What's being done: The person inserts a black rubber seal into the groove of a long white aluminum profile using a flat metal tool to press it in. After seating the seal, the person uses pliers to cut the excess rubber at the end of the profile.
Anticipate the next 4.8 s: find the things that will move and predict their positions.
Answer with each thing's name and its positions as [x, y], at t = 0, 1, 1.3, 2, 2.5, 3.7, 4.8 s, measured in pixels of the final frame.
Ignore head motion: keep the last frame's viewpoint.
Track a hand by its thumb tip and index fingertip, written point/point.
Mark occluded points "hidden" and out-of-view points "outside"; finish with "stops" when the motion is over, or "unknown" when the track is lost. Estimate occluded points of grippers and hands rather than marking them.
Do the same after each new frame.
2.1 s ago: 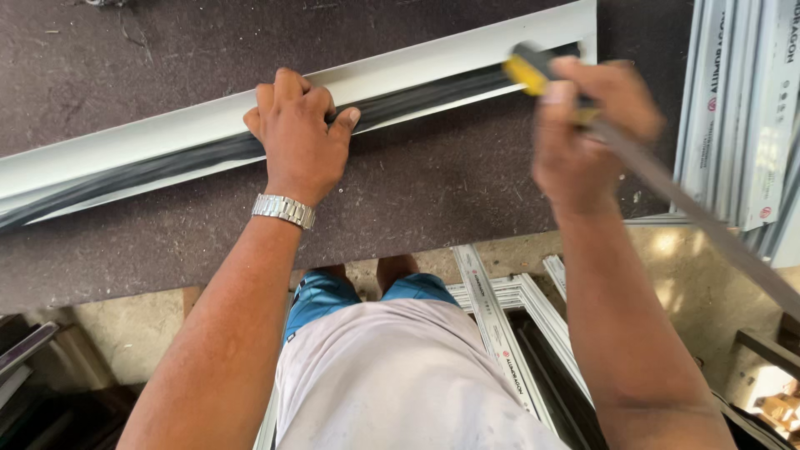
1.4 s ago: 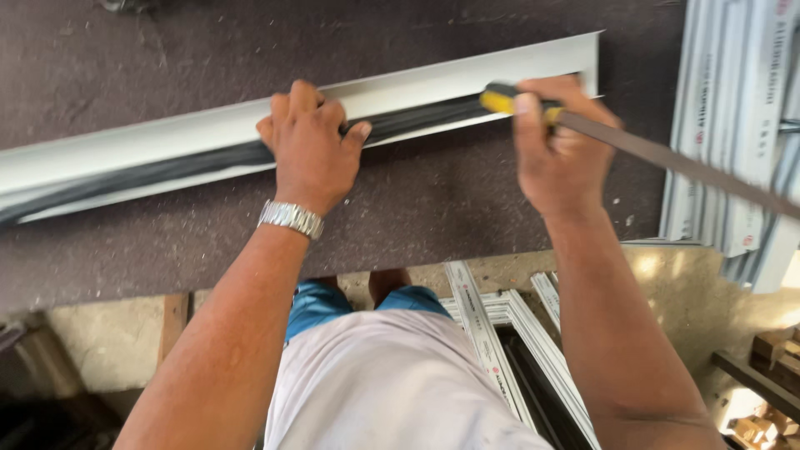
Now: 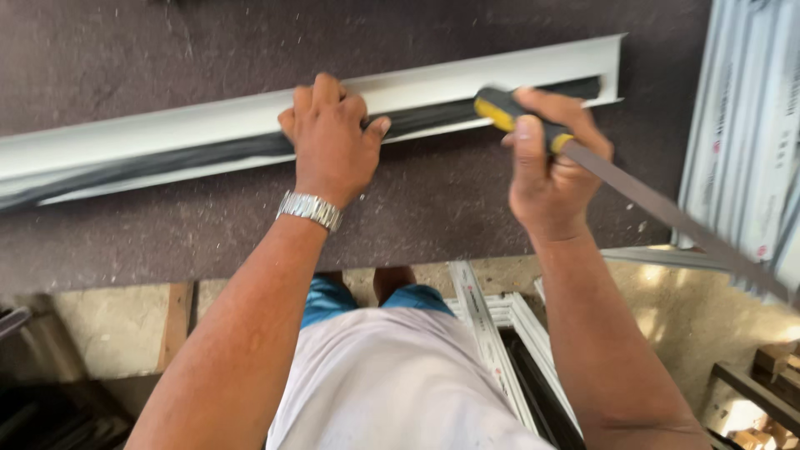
metal file with yellow and black handle: [625, 185] [571, 155] [584, 199] [574, 136] [555, 144] [586, 141] [648, 141]
left hand: [387, 124]/[362, 126] [406, 126]/[373, 119] [397, 115]/[376, 116] [394, 112]/[377, 112] [391, 103]/[376, 99] [397, 104]/[380, 97] [394, 104]/[378, 104]
right hand: [515, 118]/[512, 103] [462, 130]/[462, 109] [512, 137]/[518, 117] [485, 101]/[482, 121] [466, 94]/[469, 110] [494, 85]/[477, 97] [580, 77]/[560, 84]

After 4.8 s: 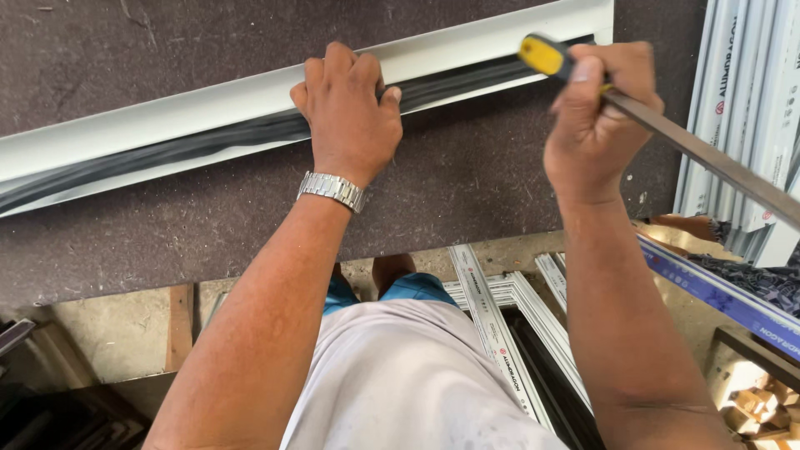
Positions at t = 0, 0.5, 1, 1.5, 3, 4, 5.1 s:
metal file with yellow and black handle: [656, 124] [717, 85] [712, 67] [585, 139] [526, 135] [539, 113] [567, 111]
long black rubber seal strip: [300, 124] [308, 121] [308, 118] [290, 124] [275, 123] [279, 115] [302, 109]
left hand: [394, 93]/[378, 94] [395, 92]/[378, 95] [359, 104]/[333, 109] [346, 107]/[324, 115] [343, 99]/[322, 103] [348, 97]/[322, 97] [346, 105]/[382, 72]
right hand: [588, 60]/[565, 68] [652, 45]/[622, 64] [644, 40]/[640, 55] [480, 87]/[473, 92] [420, 77]/[429, 84] [440, 59]/[433, 58] [511, 109]/[506, 125]

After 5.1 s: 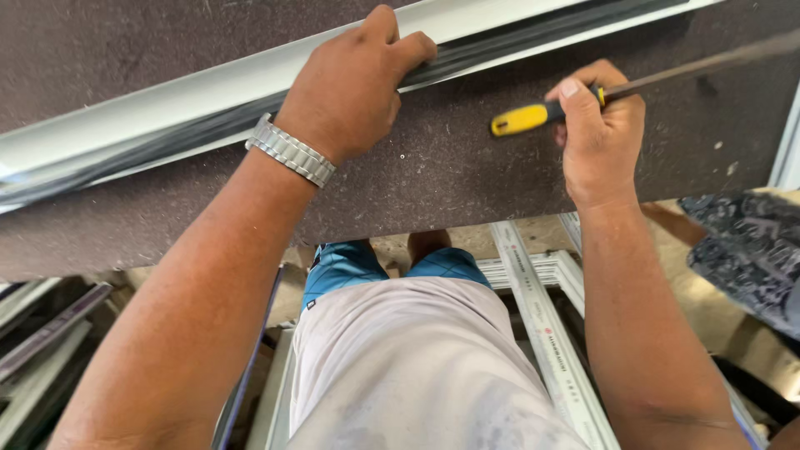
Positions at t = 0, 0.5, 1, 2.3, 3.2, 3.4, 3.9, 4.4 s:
metal file with yellow and black handle: [638, 84] [557, 171] [501, 195] hidden [429, 201] [435, 198] [413, 203] [439, 236]
long black rubber seal strip: [338, 87] [352, 98] [332, 117] [323, 214] [324, 199] [326, 200] [333, 192] [332, 194]
left hand: [384, 82]/[424, 43] [446, 89]/[439, 84] [420, 113]/[421, 108] [353, 215]/[349, 214] [356, 205]/[361, 202] [351, 204]/[367, 202] [352, 202]/[357, 196] [350, 200]/[353, 196]
right hand: [569, 83]/[561, 101] [534, 162]/[523, 174] [530, 178]/[519, 204] unknown

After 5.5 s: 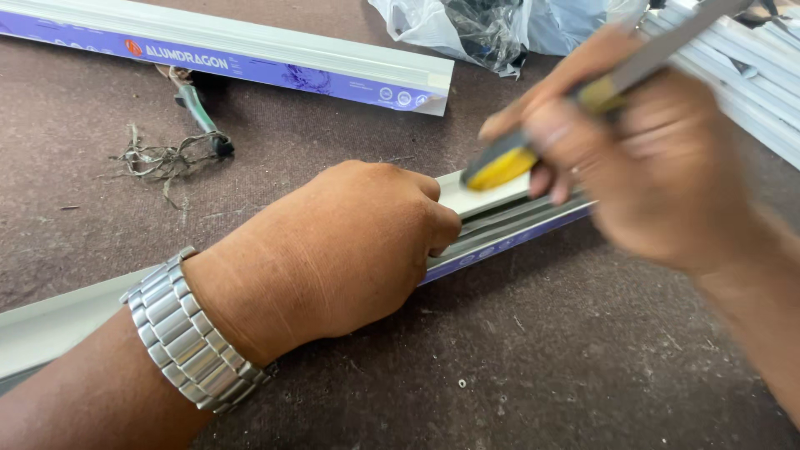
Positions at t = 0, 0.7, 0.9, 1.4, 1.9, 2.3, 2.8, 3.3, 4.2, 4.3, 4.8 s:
metal file with yellow and black handle: [619, 77] [599, 114] [688, 64] [635, 109] [597, 126] [593, 131] [609, 86] [542, 115] [588, 135] [565, 152] [664, 80]
long black rubber seal strip: [362, 265] [374, 275] [378, 262] [370, 272] [381, 283] [378, 270] [370, 269] [370, 268] [350, 273] [344, 281] [373, 279]
left hand: [425, 255]/[432, 251] [427, 257]/[432, 254] [426, 259]/[429, 257] [451, 237]/[463, 215] [441, 253]/[463, 249] [425, 268]/[437, 264] [417, 265]/[422, 265] [421, 255]/[427, 241] [354, 277]/[357, 260] [356, 283]/[359, 265] [378, 293]/[391, 280]
right hand: [554, 105]/[537, 125] [553, 119]/[540, 142] [601, 95]/[566, 121] [612, 130]/[598, 123] [552, 151]/[543, 162] [533, 139]/[524, 155] [562, 111]/[520, 134] [523, 154]/[523, 151] [576, 133]/[563, 150] [583, 134]/[568, 150] [593, 102]/[564, 121]

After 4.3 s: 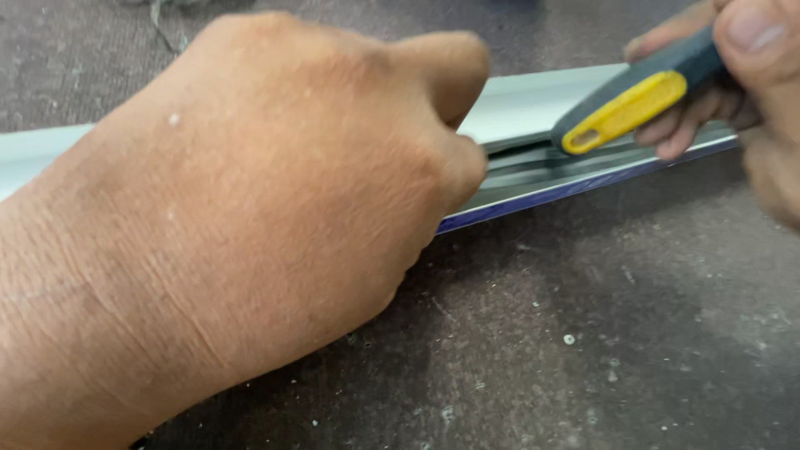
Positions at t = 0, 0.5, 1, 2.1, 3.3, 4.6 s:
metal file with yellow and black handle: [688, 63] outside outside outside outside [739, 55]
long black rubber seal strip: [362, 194] [409, 200] [406, 196] [401, 131] [408, 126] [427, 106]
left hand: [380, 200]/[387, 176] [414, 219]/[432, 205] [404, 225]/[409, 206] [504, 93]/[506, 65] [504, 85]/[523, 82] [537, 83]/[552, 55]
right hand: [740, 35]/[687, 62] outside outside outside outside/[639, 17] outside/[666, 3]

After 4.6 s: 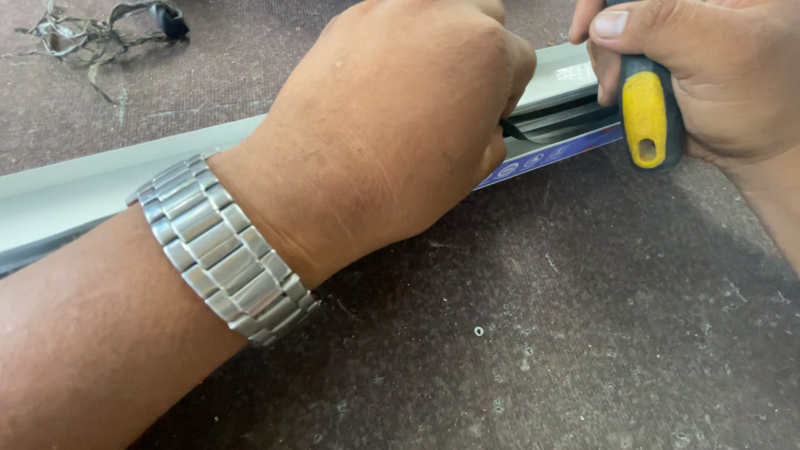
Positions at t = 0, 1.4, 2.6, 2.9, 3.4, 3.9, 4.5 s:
metal file with yellow and black handle: [644, 69] [601, 48] [582, 19] [575, 17] outside outside outside
long black rubber seal strip: [394, 160] [415, 170] [400, 164] [391, 166] [388, 183] [384, 180] [394, 186]
left hand: [484, 123]/[490, 99] [503, 123]/[492, 116] [473, 151]/[486, 144] [452, 160]/[472, 157] [447, 172]/[439, 168] [439, 165]/[428, 157] [445, 155]/[430, 151]
right hand: [599, 23]/[574, 38] [553, 157]/[580, 122] [545, 122]/[565, 108] [547, 114]/[560, 105] outside/[647, 13] [647, 41]/[629, 42] outside

